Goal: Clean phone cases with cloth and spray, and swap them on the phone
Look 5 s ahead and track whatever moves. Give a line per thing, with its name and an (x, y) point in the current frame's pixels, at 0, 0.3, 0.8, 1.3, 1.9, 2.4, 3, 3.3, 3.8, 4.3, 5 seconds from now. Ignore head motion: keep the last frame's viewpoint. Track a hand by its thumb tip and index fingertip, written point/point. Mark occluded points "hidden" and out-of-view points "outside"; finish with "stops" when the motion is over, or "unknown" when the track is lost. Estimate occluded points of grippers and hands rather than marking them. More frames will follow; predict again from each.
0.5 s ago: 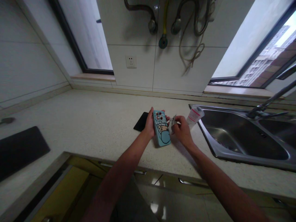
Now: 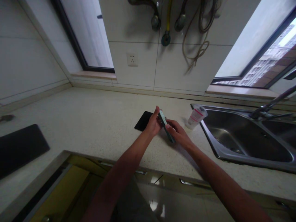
white smartphone with black screen: (143, 121) (143, 121) (143, 121) (143, 121) (143, 121) (148, 117) (149, 119) (151, 120) (157, 125) stops
small white cleaning cloth: hidden hidden hidden hidden hidden hidden (169, 129) (170, 128) (169, 113) (149, 119) (153, 117)
left hand: (157, 105)/(162, 111) (158, 106)/(160, 111) (162, 107)/(160, 114) (165, 112)/(161, 110) (157, 111)/(155, 109) (153, 121)/(145, 117) (154, 112)/(154, 115) (143, 109)/(156, 113) (147, 111)/(162, 117) stops
right hand: (166, 125)/(164, 121) (167, 125)/(164, 122) (169, 124)/(168, 125) (173, 121)/(173, 126) (168, 129)/(171, 135) (177, 127)/(179, 133) (169, 127)/(169, 124) (170, 124)/(170, 121) (172, 113)/(172, 113) (154, 128)/(146, 126) (156, 126)/(152, 118)

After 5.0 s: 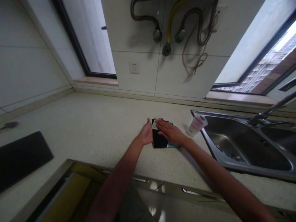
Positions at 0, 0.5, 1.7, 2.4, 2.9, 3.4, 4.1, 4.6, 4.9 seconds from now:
white smartphone with black screen: (159, 136) (157, 129) (159, 135) (154, 125) (163, 127) (162, 126) (159, 120) (161, 121) (157, 121)
small white cleaning cloth: (155, 125) (156, 141) (161, 121) (164, 138) (178, 122) (176, 118) (164, 127) (152, 137) (167, 123)
left hand: (149, 119)/(163, 124) (149, 119)/(162, 121) (153, 120)/(163, 122) (146, 118)/(154, 115) (149, 117)/(159, 122) (158, 126)/(160, 125) (153, 118)/(155, 118) (155, 120)/(157, 122) (155, 123)/(155, 120)
right hand: (158, 133)/(154, 125) (160, 157)/(154, 147) (165, 124)/(161, 118) (162, 136)/(163, 135) (174, 123)/(174, 124) (171, 117)/(173, 119) (164, 122)/(166, 128) (150, 138)/(155, 141) (170, 120)/(172, 126)

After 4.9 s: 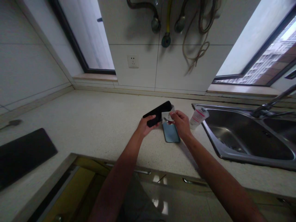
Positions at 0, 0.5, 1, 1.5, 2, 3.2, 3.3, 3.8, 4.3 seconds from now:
white smartphone with black screen: (157, 114) (154, 113) (151, 121) (156, 126) (160, 132) (155, 121) (155, 120) (151, 120) (154, 119)
small white cleaning cloth: (167, 116) (169, 119) (164, 120) (157, 115) (159, 115) (150, 130) (147, 138) (155, 132) (149, 135)
left hand: (156, 117)/(155, 114) (150, 113)/(146, 112) (148, 112)/(154, 114) (156, 112)/(160, 115) (151, 110)/(165, 115) (142, 110)/(157, 111) (141, 110)/(156, 111) (142, 111)/(154, 111) (146, 111)/(159, 112)
right hand: (170, 113)/(172, 119) (168, 115)/(173, 120) (164, 118)/(170, 123) (161, 121)/(158, 118) (165, 118)/(161, 114) (156, 133)/(149, 130) (153, 139)/(146, 137) (160, 131)/(154, 129) (153, 136)/(149, 135)

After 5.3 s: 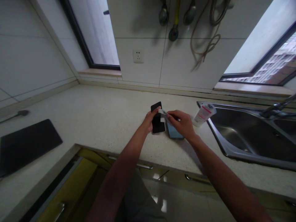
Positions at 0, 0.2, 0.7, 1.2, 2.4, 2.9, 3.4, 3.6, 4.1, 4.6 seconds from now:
white smartphone with black screen: (157, 119) (157, 118) (159, 122) (163, 125) (163, 125) (164, 126) (164, 128) (163, 126) (159, 117) (154, 118)
small white cleaning cloth: (163, 113) (162, 115) (158, 118) (168, 109) (165, 115) (163, 111) (161, 116) (159, 120) (154, 132) (163, 126)
left hand: (159, 107)/(161, 111) (162, 109)/(161, 113) (158, 111)/(168, 112) (158, 108)/(172, 113) (154, 107)/(170, 111) (158, 108)/(172, 112) (156, 109)/(171, 113) (155, 107)/(171, 112) (149, 106)/(166, 107) (142, 105)/(157, 103)
right hand: (167, 116)/(165, 115) (163, 119)/(161, 117) (161, 122)/(159, 122) (171, 112)/(167, 110) (169, 117)/(166, 117) (166, 116)/(163, 109) (162, 120)/(159, 119) (161, 123)/(159, 124) (154, 139)/(155, 137) (163, 131)/(163, 131)

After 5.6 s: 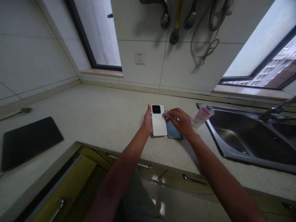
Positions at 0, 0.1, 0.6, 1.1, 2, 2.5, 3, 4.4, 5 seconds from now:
teal cartoon phone case: (173, 129) (173, 129) (173, 129) (173, 129) (173, 127) (171, 124) (166, 121) (164, 123) (158, 136)
small white cleaning cloth: (166, 115) (162, 117) (159, 128) (174, 116) hidden hidden hidden (185, 126) (185, 126)
left hand: (149, 105)/(165, 107) (151, 106)/(166, 107) (147, 105)/(163, 105) (147, 104)/(161, 106) (161, 107)/(160, 111) (163, 112)/(156, 110) (160, 111)/(153, 108) (154, 106)/(152, 110) (153, 107)/(152, 110)
right hand: (168, 116)/(165, 116) (162, 120)/(160, 120) (162, 128)/(162, 129) (179, 112)/(179, 110) (178, 123)/(178, 123) (172, 119)/(172, 119) (168, 118)/(169, 115) (158, 125)/(160, 113) (157, 124)/(159, 118)

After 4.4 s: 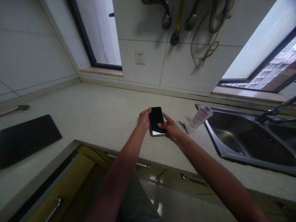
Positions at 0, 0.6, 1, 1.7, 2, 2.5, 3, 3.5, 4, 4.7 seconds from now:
teal cartoon phone case: (164, 122) (158, 135) (164, 126) (158, 133) (155, 137) stops
white smartphone with black screen: (157, 121) (157, 121) (166, 113) (158, 120) (156, 124) stops
left hand: (154, 106)/(152, 110) (153, 107)/(152, 109) (165, 118)/(164, 117) (162, 111)/(154, 108) (163, 117)/(151, 109) (161, 120)/(152, 110) (159, 121)/(148, 110) (161, 121)/(151, 109) (140, 114)/(138, 118) (161, 125)/(152, 119)
right hand: (157, 125)/(159, 112) (157, 123)/(159, 118) (165, 115)/(169, 113) (157, 121)/(162, 117) (155, 126)/(157, 120) (161, 123)/(162, 120) (170, 120)/(167, 118) (168, 121)/(165, 121) (176, 112)/(173, 118) (171, 116)/(172, 117)

